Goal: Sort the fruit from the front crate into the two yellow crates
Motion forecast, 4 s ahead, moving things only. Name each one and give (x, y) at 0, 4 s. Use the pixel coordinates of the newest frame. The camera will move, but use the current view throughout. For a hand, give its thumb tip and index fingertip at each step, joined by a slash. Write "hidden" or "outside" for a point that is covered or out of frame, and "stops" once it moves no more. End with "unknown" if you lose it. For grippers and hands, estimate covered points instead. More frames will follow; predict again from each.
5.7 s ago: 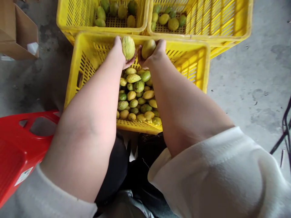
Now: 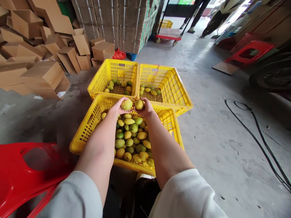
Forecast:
pale yellow-green lemon: (127, 105) (117, 87)
dark yellow lemon: (139, 105) (159, 93)
right hand: (139, 99)/(137, 99) (122, 119)/(121, 118)

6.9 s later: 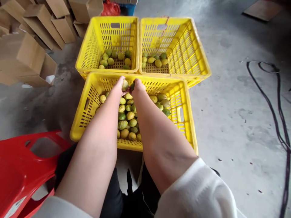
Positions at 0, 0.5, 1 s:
dark green lemon: (133, 86) (138, 90) (139, 87)
right hand: (134, 81)/(131, 82) (139, 80)/(141, 86) (147, 85)/(141, 88)

